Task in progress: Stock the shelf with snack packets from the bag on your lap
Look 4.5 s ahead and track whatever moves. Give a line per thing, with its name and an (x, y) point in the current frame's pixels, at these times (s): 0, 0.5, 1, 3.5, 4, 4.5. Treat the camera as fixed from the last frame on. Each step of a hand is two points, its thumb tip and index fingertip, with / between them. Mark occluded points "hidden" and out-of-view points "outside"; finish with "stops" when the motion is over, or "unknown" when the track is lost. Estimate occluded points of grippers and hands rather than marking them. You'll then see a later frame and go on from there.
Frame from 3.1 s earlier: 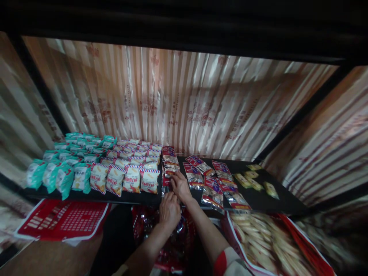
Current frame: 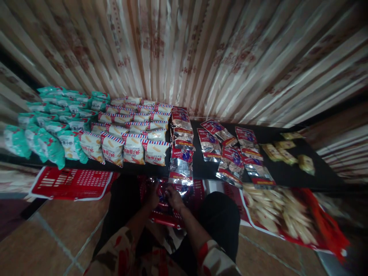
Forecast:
red and purple foil snack packet: (163, 195) (164, 199) (167, 204) (196, 160) (188, 139) (183, 133)
left hand: (156, 196)/(160, 183) (160, 199)/(163, 198) unknown
right hand: (168, 193)/(164, 192) (167, 197)/(163, 198) (170, 200)/(166, 202) unknown

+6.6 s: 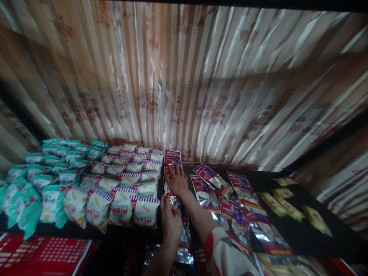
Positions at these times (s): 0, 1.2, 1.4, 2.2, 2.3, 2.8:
left hand: (174, 209)/(171, 195) (176, 215)/(177, 198) (176, 215)/(177, 198) (178, 219)/(178, 200) (179, 221)/(179, 202) (186, 252)/(191, 234)

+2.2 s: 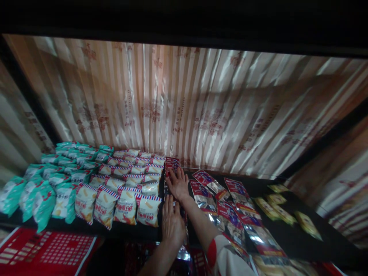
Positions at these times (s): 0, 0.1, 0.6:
left hand: (178, 218)/(177, 201) (179, 219)/(179, 203) (184, 246)/(189, 232)
right hand: (168, 179)/(171, 170) (170, 180)/(172, 172) (182, 201)/(182, 192)

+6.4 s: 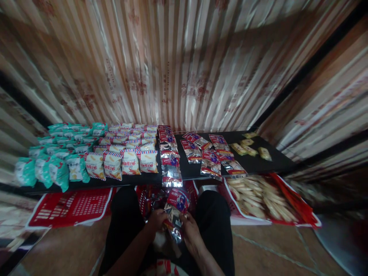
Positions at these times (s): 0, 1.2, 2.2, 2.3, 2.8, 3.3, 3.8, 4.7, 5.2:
red and purple foil snack packet: (175, 211) (183, 185) (173, 157) stops
right hand: (178, 212)/(180, 211) (189, 192)/(192, 185) (179, 159)/(182, 154) (179, 159)/(181, 153) (178, 159)/(180, 154) (178, 161)/(179, 154) (167, 148)/(165, 143) (164, 149)/(162, 142) (164, 148)/(162, 140)

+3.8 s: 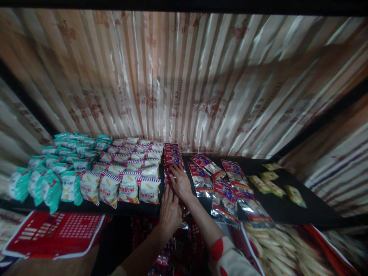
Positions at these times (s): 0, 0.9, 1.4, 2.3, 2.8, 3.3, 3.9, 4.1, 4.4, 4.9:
left hand: (177, 206)/(178, 189) (177, 205)/(179, 192) (178, 206)/(179, 191) (175, 207)/(177, 194) (176, 209)/(178, 195) (178, 210)/(178, 195) (177, 206)/(177, 193) (179, 199)/(179, 186) (182, 185)/(179, 174) (178, 180)/(177, 170)
right hand: (172, 175)/(170, 167) (168, 174)/(167, 165) (168, 173)/(167, 163) (189, 202)/(192, 193) (186, 202)/(190, 192) (183, 171)/(187, 165) (179, 170)/(182, 164) (178, 169)/(182, 164) (178, 170)/(180, 164) (180, 168)/(180, 163)

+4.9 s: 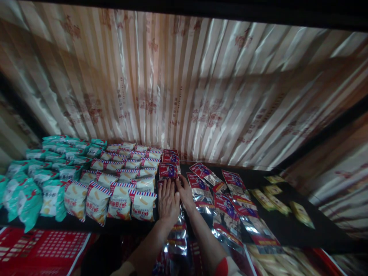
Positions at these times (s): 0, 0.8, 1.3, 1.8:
right hand: (178, 179)/(178, 173) (174, 164)/(175, 159) (174, 165)/(177, 162) (178, 169)/(179, 166)

